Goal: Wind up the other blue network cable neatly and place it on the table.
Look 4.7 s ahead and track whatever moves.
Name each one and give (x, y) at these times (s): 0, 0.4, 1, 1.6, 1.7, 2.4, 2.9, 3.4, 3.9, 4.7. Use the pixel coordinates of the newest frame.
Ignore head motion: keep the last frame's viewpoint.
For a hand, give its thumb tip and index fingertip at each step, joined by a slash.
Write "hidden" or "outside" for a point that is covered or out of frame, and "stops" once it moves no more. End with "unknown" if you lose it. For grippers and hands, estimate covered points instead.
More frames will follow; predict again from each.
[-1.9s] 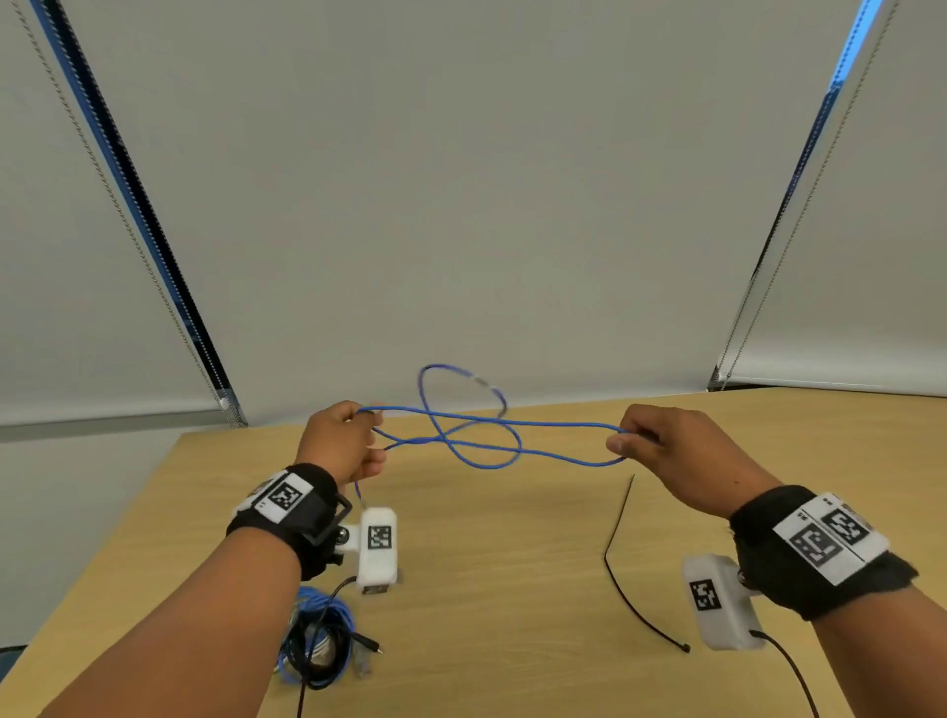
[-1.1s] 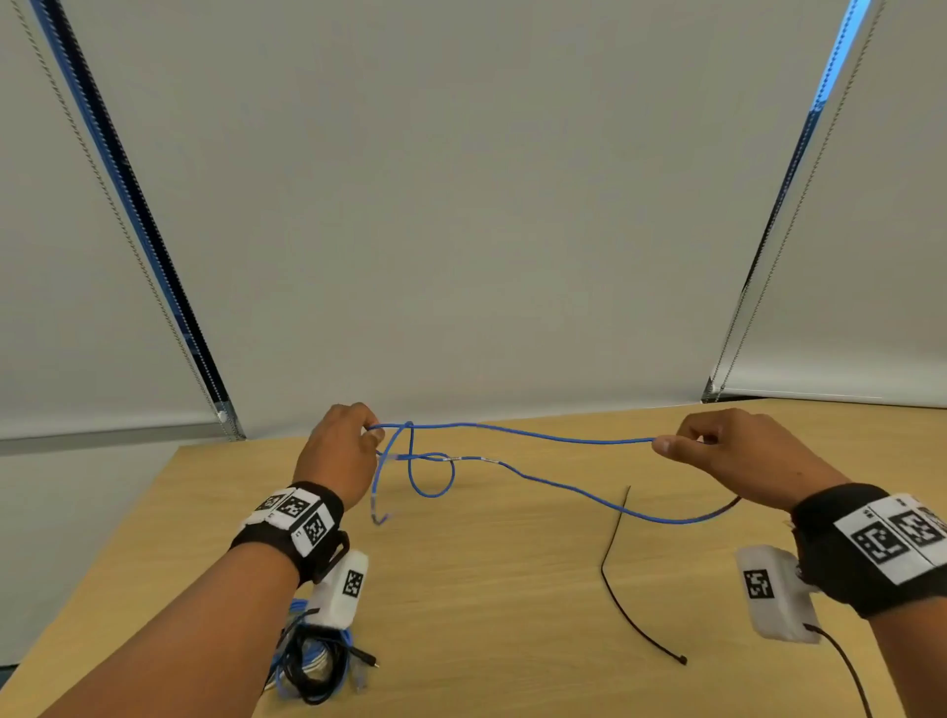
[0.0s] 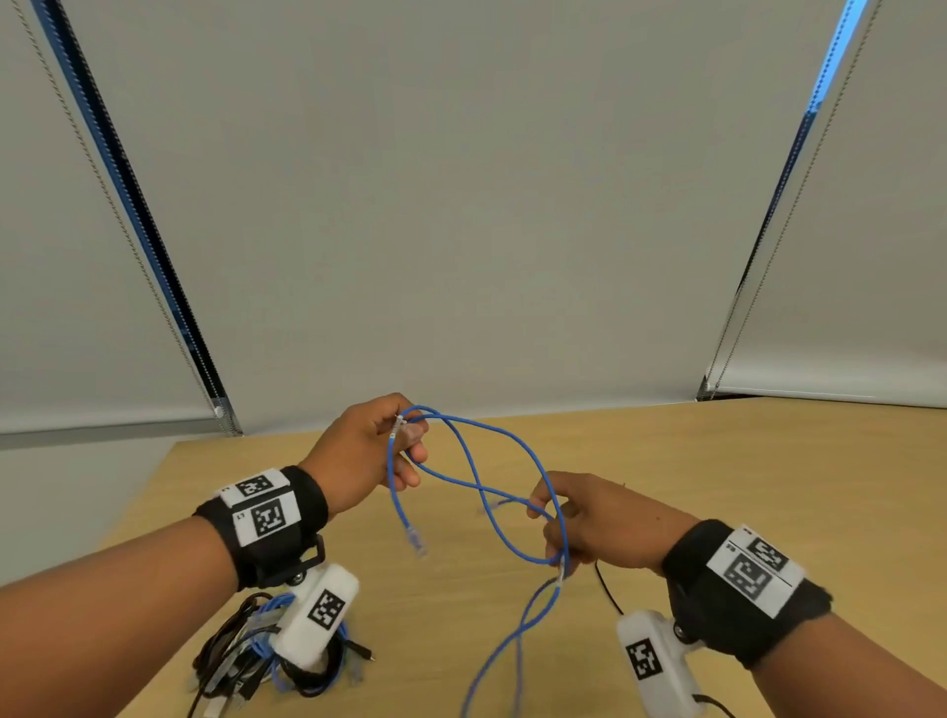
blue network cable: (488, 489) (479, 462) (498, 485) (481, 490) (488, 481) (519, 528) (494, 418) (523, 395) (450, 485) (482, 515)
left hand: (415, 428)/(420, 437) (369, 411)/(376, 409) (469, 473)/(483, 443) (453, 450)/(473, 467) (459, 452)/(479, 473) (458, 466)/(457, 480) (423, 455)/(431, 475) (435, 436)/(450, 444) (356, 354)/(391, 370) (476, 443)/(466, 493)
right hand: (551, 531)/(532, 520) (579, 531)/(540, 491) (493, 453)/(485, 427) (491, 526)/(483, 534) (488, 481)/(481, 465) (548, 448)/(528, 429) (565, 397)/(549, 411) (606, 397)/(598, 407) (486, 550)/(472, 539) (550, 435)/(543, 449)

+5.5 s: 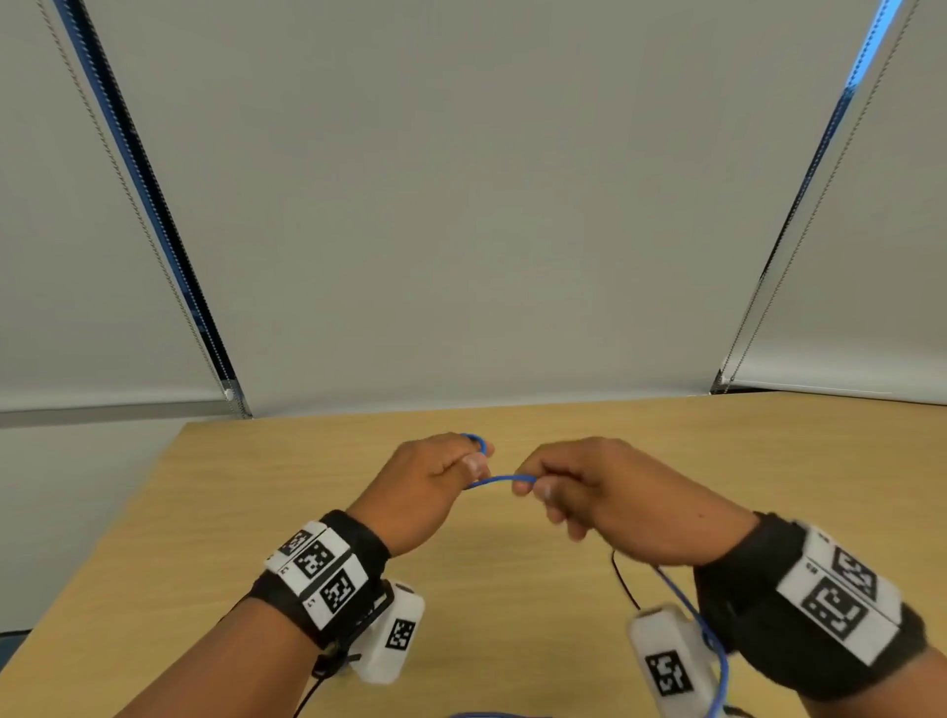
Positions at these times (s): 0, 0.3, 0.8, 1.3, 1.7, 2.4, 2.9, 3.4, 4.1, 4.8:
blue network cable: (496, 480) (507, 471) (449, 425) (507, 474) (468, 445) (508, 444) (480, 468) (405, 383) (513, 468) (463, 434)
left hand: (475, 452)/(487, 478) (507, 449)/(502, 496) (431, 379)/(450, 404) (491, 460)/(496, 505) (456, 389)/(461, 455) (508, 443)/(513, 479) (464, 414)/(456, 465) (387, 348)/(416, 348) (508, 426)/(516, 475) (475, 441)/(484, 439)
right hand: (538, 477)/(518, 493) (549, 423)/(534, 435) (494, 508)/(474, 496) (538, 433)/(530, 448) (563, 427)/(548, 433) (519, 473)/(541, 501) (547, 434)/(541, 439) (508, 539)/(482, 536) (563, 419)/(547, 431) (477, 537)/(465, 546)

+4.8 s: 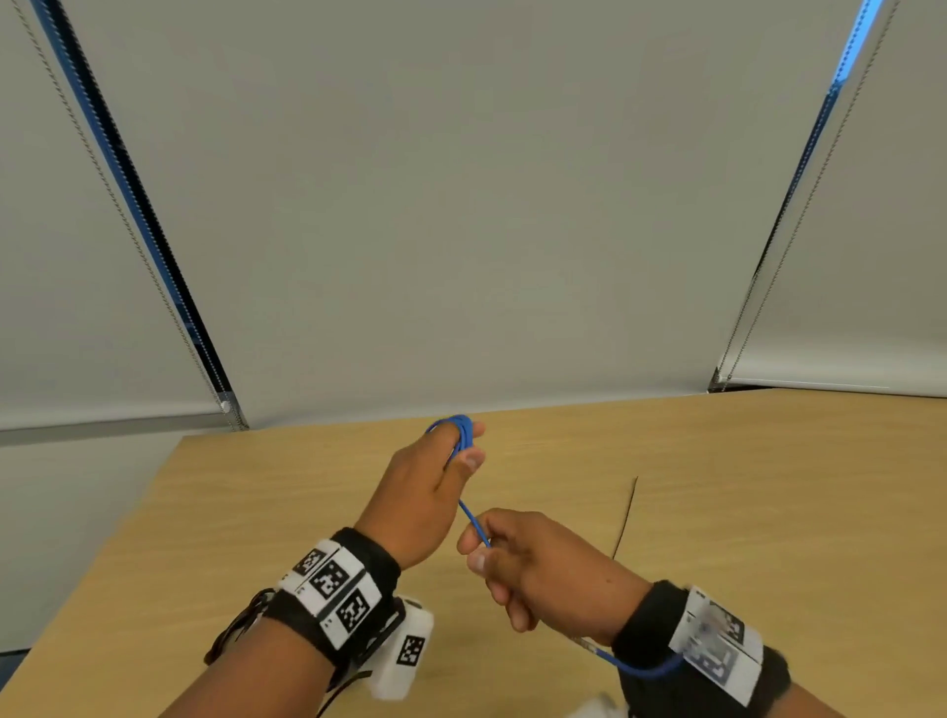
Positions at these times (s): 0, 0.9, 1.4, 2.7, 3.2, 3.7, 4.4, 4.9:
blue network cable: (460, 441) (501, 517) (509, 526) (479, 498) (495, 484) (502, 480) (463, 491) (479, 544)
left hand: (472, 448)/(482, 446) (483, 472)/(486, 510) (491, 490)/(499, 518) (454, 477)/(471, 495) (468, 467)/(485, 487) (490, 479)/(505, 485) (448, 472)/(458, 497) (470, 491)/(489, 493)
right hand: (476, 546)/(465, 555) (513, 457)/(512, 484) (520, 527)/(508, 544) (540, 472)/(525, 470) (539, 461)/(511, 473) (491, 502)/(490, 482) (532, 532)/(497, 473) (534, 524)/(519, 528)

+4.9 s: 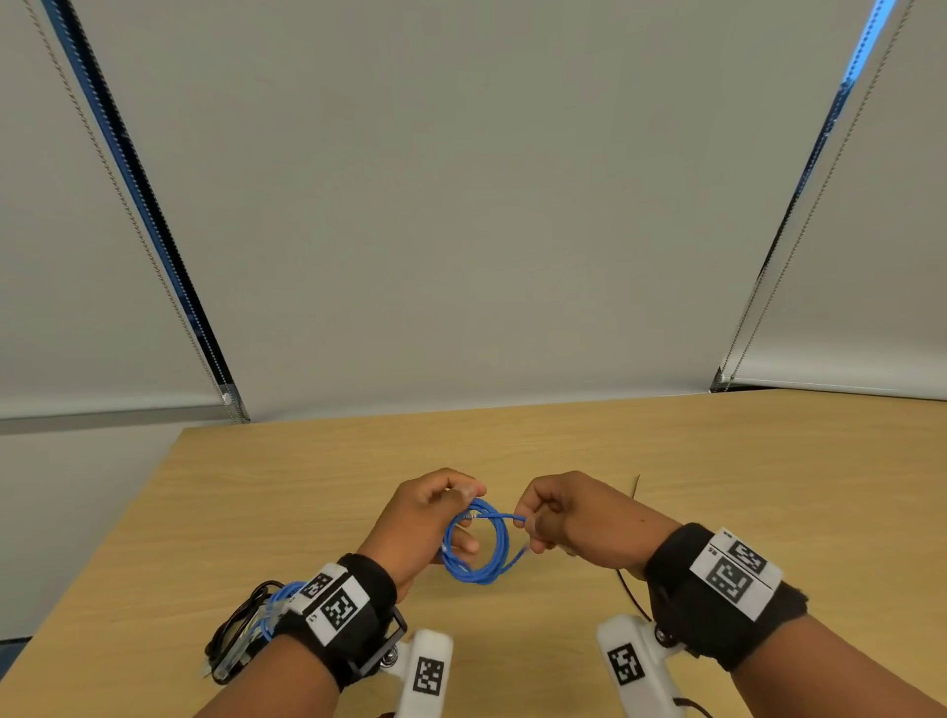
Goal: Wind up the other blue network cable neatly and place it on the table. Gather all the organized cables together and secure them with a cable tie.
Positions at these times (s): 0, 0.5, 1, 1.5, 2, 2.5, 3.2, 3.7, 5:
blue network cable: (478, 540) (463, 569) (491, 547) (500, 542) (480, 547) (387, 628) outside (220, 658) outside
coiled black cable: hidden hidden hidden hidden hidden hidden (322, 645) (355, 627) outside
coiled blue network cable: (281, 605) (281, 605) (281, 605) (281, 605) (281, 605) (281, 605) (281, 605) (281, 605) (304, 617)
left hand: (469, 488)/(489, 490) (488, 500)/(489, 528) (471, 486)/(479, 507) (480, 490)/(496, 508) (474, 516)/(476, 532) (385, 600)/(387, 629) (118, 714)/(169, 707) (234, 656)/(251, 672) outside/(130, 708)
right hand: (533, 521)/(518, 525) (532, 520)/(526, 530) (510, 521)/(503, 523) (507, 533)/(507, 528) (495, 533)/(487, 528) (418, 554)/(407, 559) (322, 622)/(323, 590) (353, 604)/(343, 597) (316, 594)/(306, 563)

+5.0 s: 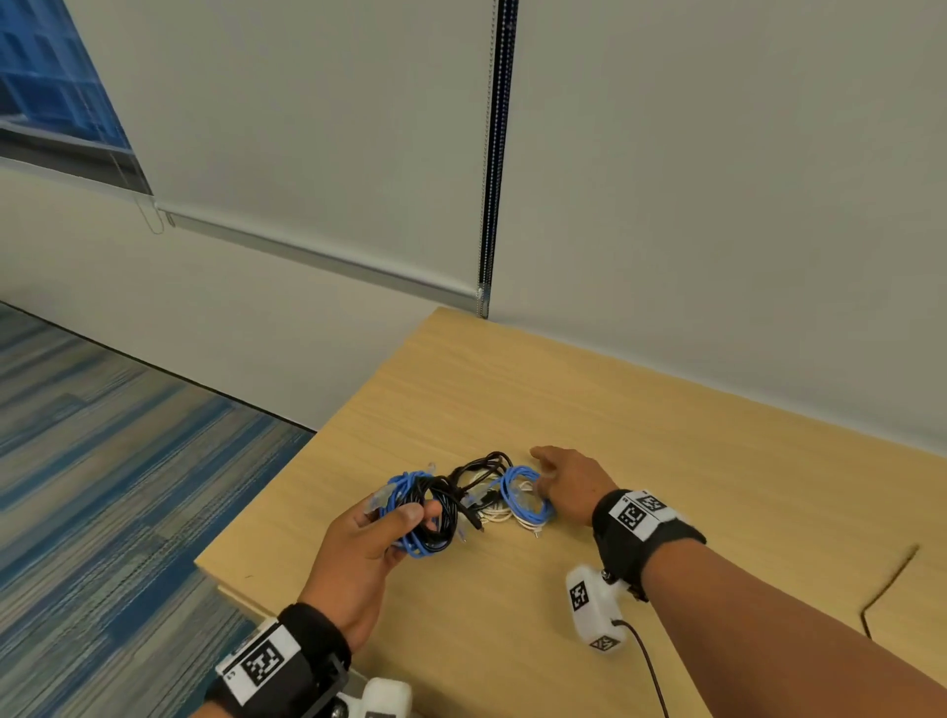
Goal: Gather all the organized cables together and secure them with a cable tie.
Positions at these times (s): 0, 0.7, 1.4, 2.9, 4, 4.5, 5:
blue network cable: (405, 511) (409, 522) (464, 514) (356, 553) (409, 562) (373, 539) (357, 500)
coiled black cable: (432, 512) (444, 528) (479, 514) (399, 554) (422, 593) (384, 556) (368, 520)
coiled blue network cable: (525, 494) (544, 522) (506, 529) (398, 560) (432, 577) (402, 541) (385, 504)
coiled black cable: (481, 474) (481, 474) (481, 474) (461, 490) (452, 561) (426, 535) (408, 500)
left hand: (416, 511)/(424, 489) (427, 535)/(434, 512) (510, 532)/(499, 500) (389, 570)/(401, 552) (465, 571)/(457, 548) (416, 546)/(427, 529) (398, 508)/(404, 499)
right hand: (539, 481)/(531, 453) (542, 502)/(538, 502) (509, 498)/(499, 490) (448, 466)/(443, 454) (467, 574)/(451, 554) (497, 480)/(482, 456) (513, 482)/(495, 481)

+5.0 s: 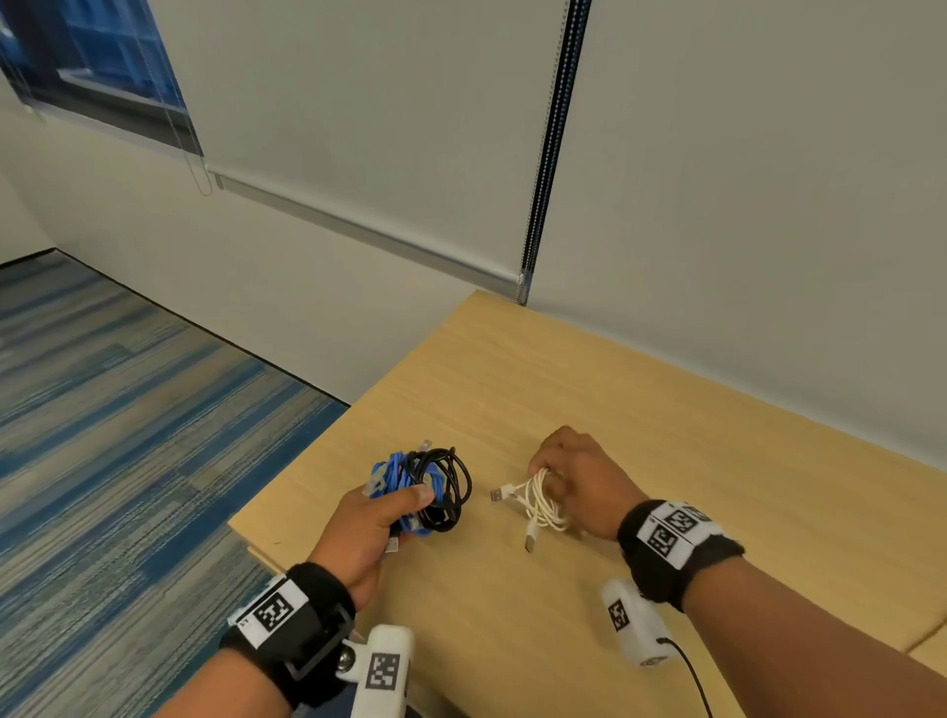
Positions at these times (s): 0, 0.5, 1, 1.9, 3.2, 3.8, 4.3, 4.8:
blue network cable: (391, 483) (526, 479) (609, 489) (769, 546) (715, 496) (742, 516) (759, 564) (760, 568)
coiled black cable: (400, 503) (535, 497) (619, 511) (789, 558) (735, 507) (768, 526) (771, 601) (765, 607)
coiled blue network cable: (417, 489) (546, 485) (631, 513) (803, 568) (743, 523) (778, 539) (789, 597) (781, 615)
coiled black cable: (440, 487) (571, 498) (651, 514) (826, 569) (769, 518) (806, 542) (816, 602) (815, 612)
coiled white USB cable: (540, 502) (591, 507) (664, 538) (837, 610) (783, 550) (815, 580) (826, 627) (818, 643)
black cable tie: (925, 638) (925, 638) (925, 638) (945, 617) (927, 599) (849, 606) (873, 699) (875, 717)
left hand: (431, 495)/(436, 486) (579, 504)/(576, 491) (661, 524)/(659, 513) (850, 617)/(801, 589) (760, 540)/(773, 539) (800, 570)/(789, 561) (766, 594)/(766, 590) (742, 542)/(764, 567)
right hand: (545, 479)/(526, 476) (607, 483)/(580, 465) (681, 529)/(666, 510) (923, 651)/(936, 649) outside/(944, 595) (868, 619)/(823, 577) (837, 646)/(817, 618) (820, 662)/(831, 657)

